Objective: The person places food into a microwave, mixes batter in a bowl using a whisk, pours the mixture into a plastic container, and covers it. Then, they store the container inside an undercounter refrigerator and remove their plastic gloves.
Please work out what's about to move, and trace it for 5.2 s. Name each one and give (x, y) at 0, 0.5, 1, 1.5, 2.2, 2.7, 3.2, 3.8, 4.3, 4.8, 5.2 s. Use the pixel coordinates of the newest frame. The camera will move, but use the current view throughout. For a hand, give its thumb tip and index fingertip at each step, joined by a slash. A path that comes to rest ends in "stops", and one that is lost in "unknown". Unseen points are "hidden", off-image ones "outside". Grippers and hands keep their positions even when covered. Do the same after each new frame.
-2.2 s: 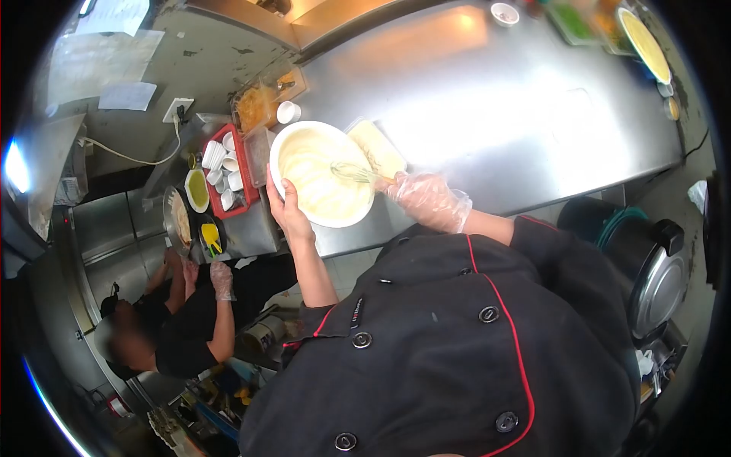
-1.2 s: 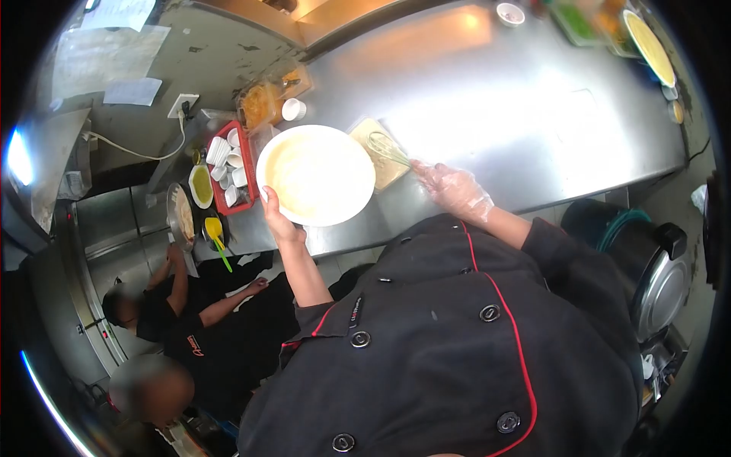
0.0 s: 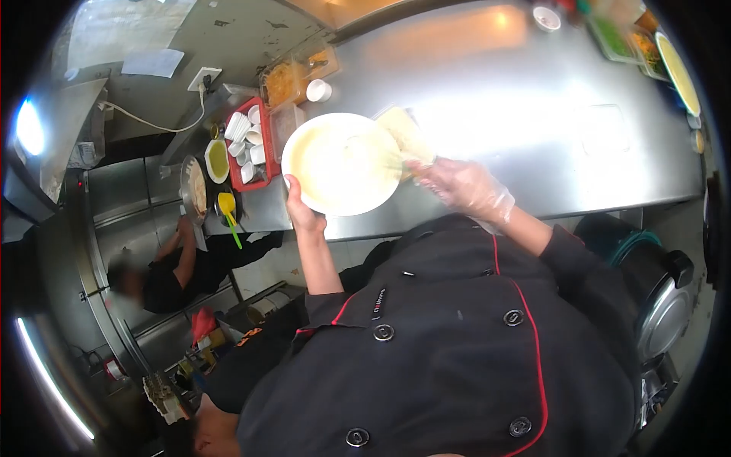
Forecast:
white mixing bowl: (342, 163) (347, 162) (360, 160) (346, 156) (349, 152) (342, 150) (348, 144) (350, 139) (348, 140) (352, 141) (346, 144)
green whisk with wooden handle: (400, 167) (345, 142) (318, 148) (349, 104) (348, 100) (381, 131) (386, 174) (401, 175) (367, 171) (386, 148) (392, 170)
left hand: (284, 174)/(305, 159) (288, 170)/(309, 154) (298, 156)/(313, 141) (294, 160)/(304, 146) (301, 157)/(305, 139) (298, 165)/(301, 143) (305, 157)/(299, 133) (312, 149)/(299, 128) stops
right hand: (426, 184)/(409, 163) (364, 137)/(360, 133) (313, 114)/(321, 111) (368, 93)/(370, 90) (360, 95)/(373, 89) (397, 132)/(391, 126) (402, 181)/(399, 177) (419, 185)/(412, 174) (401, 190)/(380, 173) (419, 164)/(398, 146) (421, 182)/(409, 169)

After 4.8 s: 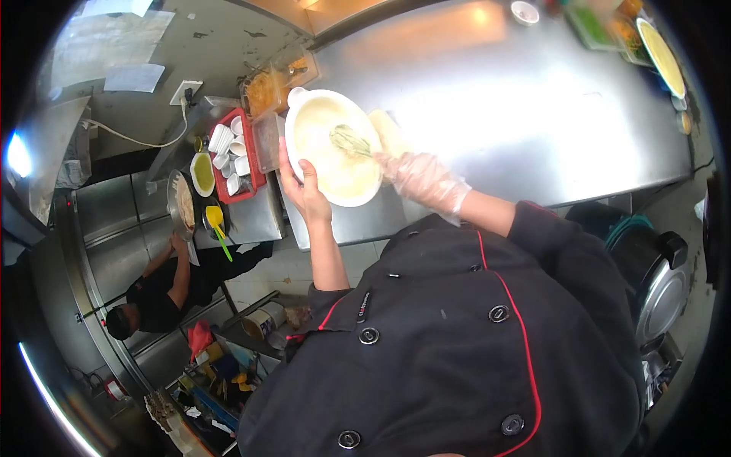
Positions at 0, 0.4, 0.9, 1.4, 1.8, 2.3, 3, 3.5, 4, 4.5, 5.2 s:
white mixing bowl: (333, 147) (327, 150) (333, 153) (335, 154) (337, 151) (340, 152) (331, 154) (331, 163) (331, 170) (329, 172) (327, 180)
green whisk with wooden handle: (368, 152) (376, 173) (386, 155) (373, 110) (377, 114) (384, 123) (405, 126) (382, 179) (385, 182) (399, 163) (403, 163)
left hand: (302, 155)/(284, 138) (297, 156)/(280, 138) (303, 155)/(285, 138) (309, 158)/(289, 131) (314, 158)/(293, 128) (317, 162)/(295, 132) (303, 163)/(282, 138) (295, 167)/(279, 150) (297, 173)/(281, 157) (292, 176)/(277, 160) (271, 193)/(289, 177)
right hand: (402, 166)/(380, 149) (405, 183)/(392, 172) (414, 165)/(393, 154) (397, 100)/(378, 100) (394, 104)/(383, 101) (397, 111)/(388, 108) (426, 114)/(416, 113) (414, 186)/(400, 174) (413, 196)/(403, 184) (425, 186)/(411, 173) (428, 192)/(416, 174)

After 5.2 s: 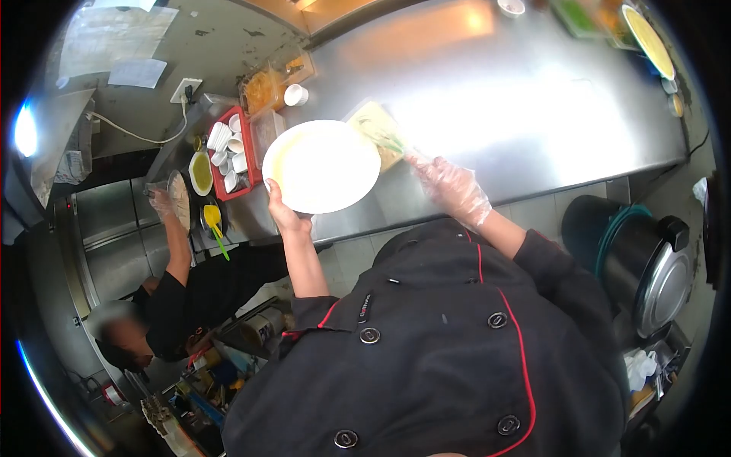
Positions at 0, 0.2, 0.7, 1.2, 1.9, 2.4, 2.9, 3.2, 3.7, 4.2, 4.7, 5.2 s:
white mixing bowl: (321, 167) (321, 169) (318, 172) (321, 169) (317, 169) (319, 180) (327, 179) (322, 176) (325, 176) (315, 210) (310, 200) (304, 201)
green whisk with wooden handle: (395, 146) (399, 147) (394, 147) (391, 149) (399, 142) (375, 161) (382, 147) (398, 143) (362, 186) (314, 203) stops
clear plastic lid: hidden hidden hidden hidden hidden hidden hidden hidden hidden (501, 122) (501, 122) (537, 94)
left hand: (266, 179)/(284, 165) (265, 181)/(288, 163) (260, 184)/(287, 166) (263, 175)/(286, 161) (258, 181)/(287, 163) (274, 200)/(303, 187) (278, 197)/(307, 181) (272, 191)/(290, 174) (274, 212)/(291, 184) (289, 248)/(297, 227) (280, 238)/(293, 227) (315, 197)/(298, 188)
right hand: (421, 175)/(408, 156) (425, 172)/(413, 154) (425, 174)/(410, 156) (422, 169)/(406, 155) (424, 169)/(415, 150) (414, 200)/(401, 174) (407, 183)/(404, 152) (415, 169)/(411, 144) (359, 201)/(367, 185) (407, 165)/(397, 146) (606, 122)/(609, 122) (593, 103)/(596, 106)

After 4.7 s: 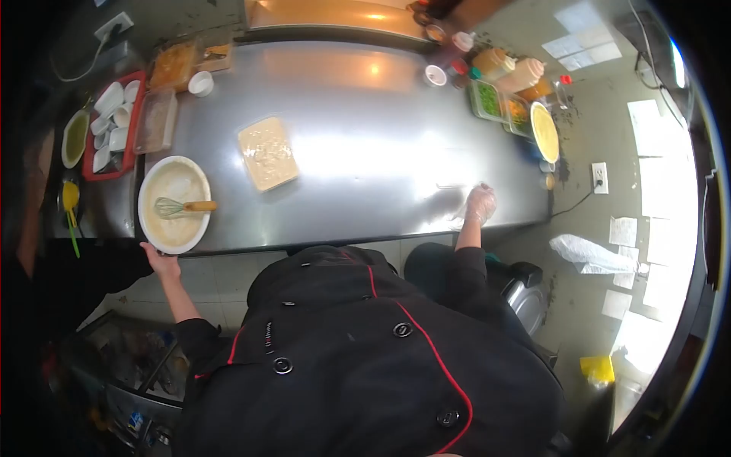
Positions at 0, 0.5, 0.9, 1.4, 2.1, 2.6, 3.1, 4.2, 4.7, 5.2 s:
clear plastic lid: (466, 174) (438, 154) (391, 124) (267, 146) (267, 151) stops
left hand: (140, 242)/(152, 232) (206, 201)/(191, 187) (244, 188)/(238, 173) (217, 139)/(214, 134) (237, 126)/(240, 121) (242, 134)/(238, 119) (251, 139)/(236, 123) (266, 143)/(235, 124) (271, 166)/(243, 145) (253, 164)/(244, 152)
right hand: (480, 186)/(481, 186) (469, 169)/(470, 171) (405, 111)/(413, 91) (297, 162)/(291, 157) (306, 174)/(297, 172) (259, 136)/(256, 113) (255, 138)/(255, 111) (258, 144)/(251, 118) (276, 170)/(289, 134) (280, 161)/(284, 154)

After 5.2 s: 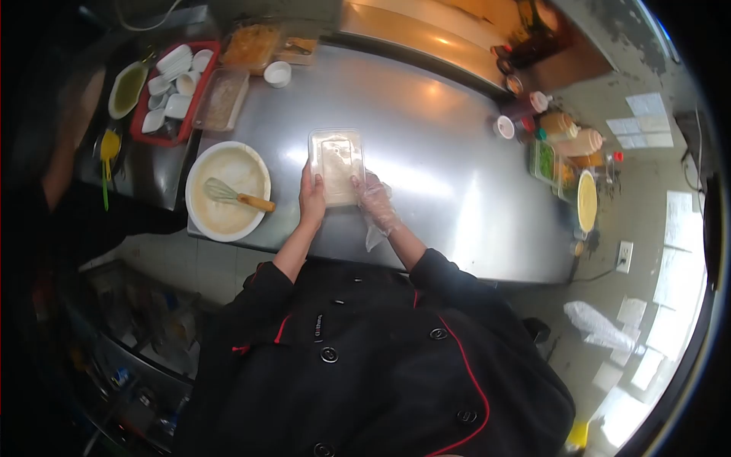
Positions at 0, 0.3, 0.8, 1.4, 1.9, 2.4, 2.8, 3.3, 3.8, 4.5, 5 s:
rectangular plastic container of batter: (337, 168) (364, 193) (510, 290) (529, 324) (452, 327) (392, 328) (371, 303) (373, 281) (397, 253) (418, 242) (379, 258)
clear plastic lid: (337, 166) (364, 190) (511, 289) (530, 323) (452, 326) (392, 326) (371, 302) (373, 279) (399, 252) (422, 243) (381, 257)
stainless steel refrigerator door: hidden hidden hidden (425, 260) (349, 298) (316, 290) (303, 272) (298, 252) (288, 225) (299, 249) (299, 249)
left hand: (319, 175)/(312, 159) (339, 197)/(333, 173) (443, 289)/(434, 285) (479, 305)/(475, 291) (344, 358)/(346, 362) (275, 334)/(271, 335) (239, 303)/(235, 304) (205, 297)/(197, 293) (202, 274)/(188, 267) (304, 298)/(291, 292) (365, 277)/(357, 256)
right hand: (350, 180)/(352, 172) (377, 215)/(370, 198) (511, 313)/(506, 299) (528, 344)/(521, 331) (466, 344)/(456, 333) (413, 335)/(398, 318) (388, 310)/(376, 296) (390, 274)/(380, 266) (416, 260)/(410, 252) (431, 260)/(425, 250) (402, 262)/(399, 259)

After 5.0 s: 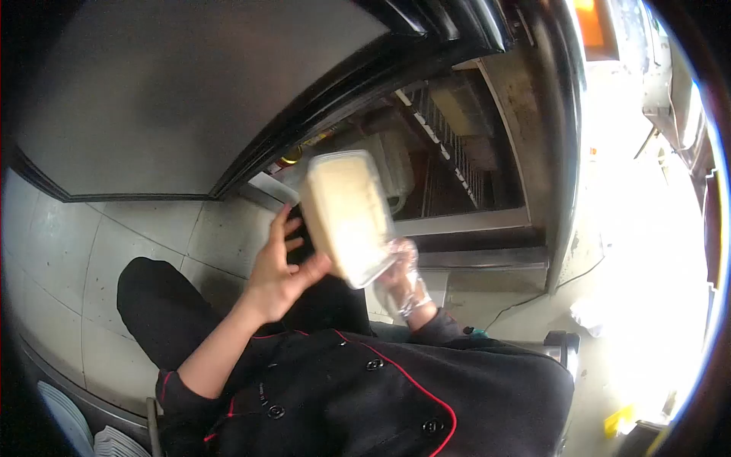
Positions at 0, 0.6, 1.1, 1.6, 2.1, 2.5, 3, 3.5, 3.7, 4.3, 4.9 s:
rectangular plastic container of batter: (346, 218) (276, 238) (275, 239) (282, 244) (338, 244) (481, 199) (476, 179) (467, 186) (449, 199) (457, 192) (456, 157)
clear plastic lid: (353, 216) (276, 236) (276, 238) (283, 243) (339, 243) (483, 198) (478, 178) (468, 186) (451, 198) (459, 190) (460, 151)
left hand: (324, 256)/(284, 201) (258, 228)/(255, 200) (259, 231)/(252, 203) (265, 233)/(257, 206) (325, 232)/(306, 194) (491, 179)/(470, 142) (481, 137)/(476, 121) (469, 168)/(438, 122) (446, 182)/(414, 135) (457, 165)/(430, 130) (440, 129)/(432, 109)
right hand: (390, 242)/(377, 238) (494, 148)/(492, 144) (489, 171)/(497, 167) (465, 119)/(484, 105) (412, 241)/(424, 200) (500, 233)/(488, 209) (506, 200)/(491, 173) (536, 198)/(523, 174) (475, 144)/(479, 140) (469, 160)/(476, 153) (464, 174)/(483, 161)

